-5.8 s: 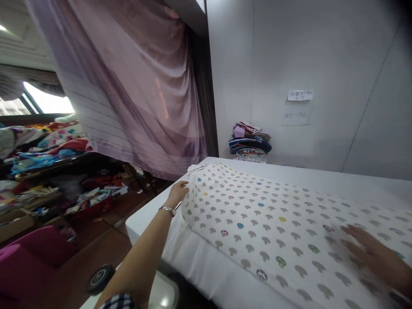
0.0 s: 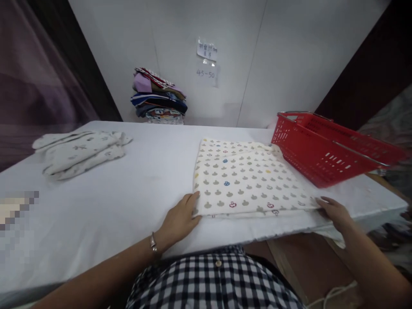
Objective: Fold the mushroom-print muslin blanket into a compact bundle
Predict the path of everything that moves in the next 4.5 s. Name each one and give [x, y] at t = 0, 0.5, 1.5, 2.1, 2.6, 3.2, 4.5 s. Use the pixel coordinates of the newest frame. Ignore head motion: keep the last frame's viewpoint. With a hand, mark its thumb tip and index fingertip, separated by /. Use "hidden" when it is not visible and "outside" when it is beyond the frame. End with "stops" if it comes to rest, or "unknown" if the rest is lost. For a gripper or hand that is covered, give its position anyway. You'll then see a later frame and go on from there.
mushroom-print muslin blanket: [245, 176] [239, 173] [237, 175] [245, 167] [222, 170] [172, 107] [190, 171]
left hand: [197, 216]/[198, 194] [198, 208]/[196, 204] [193, 213]/[192, 213] [181, 187]/[179, 182] [102, 88]/[100, 81] [53, 61]/[61, 61] [105, 214]/[107, 217]
right hand: [316, 196]/[318, 198] [317, 199]/[320, 204] [312, 198]/[315, 204] [328, 176]/[330, 173] [319, 122]/[319, 116] [264, 112]/[264, 109] [250, 191]/[251, 190]

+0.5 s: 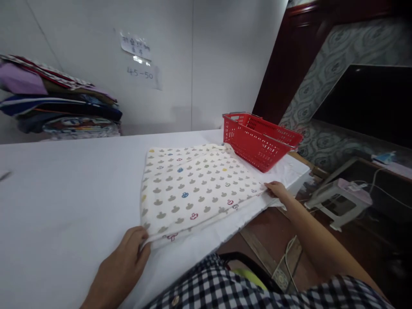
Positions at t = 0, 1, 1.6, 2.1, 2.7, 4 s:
mushroom-print muslin blanket: [196, 182] [195, 184] [198, 176] [165, 190] [68, 120] [131, 199]
left hand: [149, 244]/[148, 239] [144, 254]/[144, 253] [109, 231]/[106, 225] outside unknown
right hand: [265, 184]/[267, 187] [261, 185]/[264, 189] [266, 165]/[267, 161] [249, 123]/[249, 118] [206, 118]/[206, 115] [210, 197]/[212, 195]

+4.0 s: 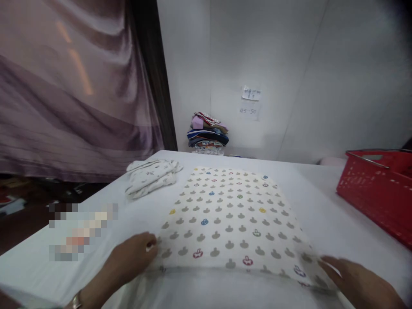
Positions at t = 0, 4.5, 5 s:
right hand: [320, 266]/[320, 263] [274, 171]/[273, 170] [271, 173]/[272, 177]

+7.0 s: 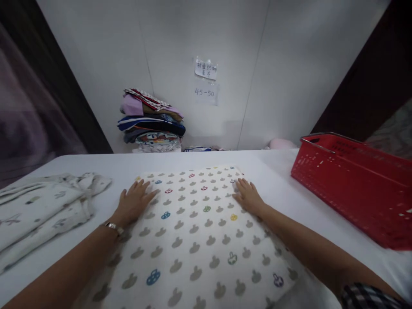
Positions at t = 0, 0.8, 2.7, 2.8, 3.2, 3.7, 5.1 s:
mushroom-print muslin blanket: [193, 227] [193, 232] [191, 240] [191, 242] [190, 250] [197, 250] [200, 233]
left hand: [153, 195]/[150, 185] outside/[147, 274] unknown
right hand: [235, 193]/[236, 182] [314, 246]/[303, 236] [303, 273]/[305, 272] [309, 279]/[307, 273] [313, 306]/[308, 298] [253, 251]/[248, 223] unknown

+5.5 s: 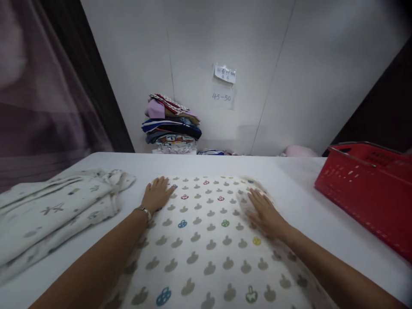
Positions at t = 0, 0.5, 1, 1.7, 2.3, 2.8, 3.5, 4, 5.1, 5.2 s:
mushroom-print muslin blanket: [209, 236] [211, 237] [214, 240] [216, 249] [223, 276] [219, 267] [216, 266] [212, 261] [212, 275] [212, 278]
left hand: [173, 188]/[167, 180] [173, 188]/[169, 179] [172, 187]/[171, 181] [140, 272]/[140, 240] outside outside outside outside outside outside
right hand: [249, 212]/[248, 194] [245, 184]/[247, 177] [246, 187]/[249, 180] [272, 243]/[269, 220] outside outside outside/[331, 306] outside outside/[329, 271] outside/[331, 269]

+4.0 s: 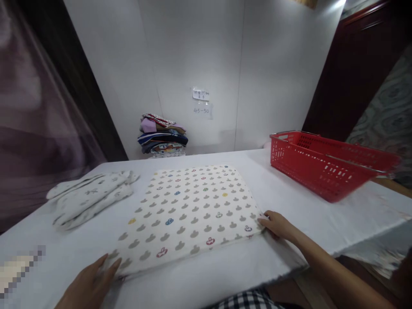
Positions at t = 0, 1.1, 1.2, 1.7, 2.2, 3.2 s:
left hand: [115, 266]/[113, 257] [193, 237]/[195, 225] [219, 232]/[220, 219] [250, 218]/[251, 213] [252, 215]/[252, 213] [262, 231]/[261, 225]
right hand: [260, 219]/[263, 223] [254, 210]/[261, 198] [253, 206]/[259, 195] [254, 201]/[258, 190] unknown

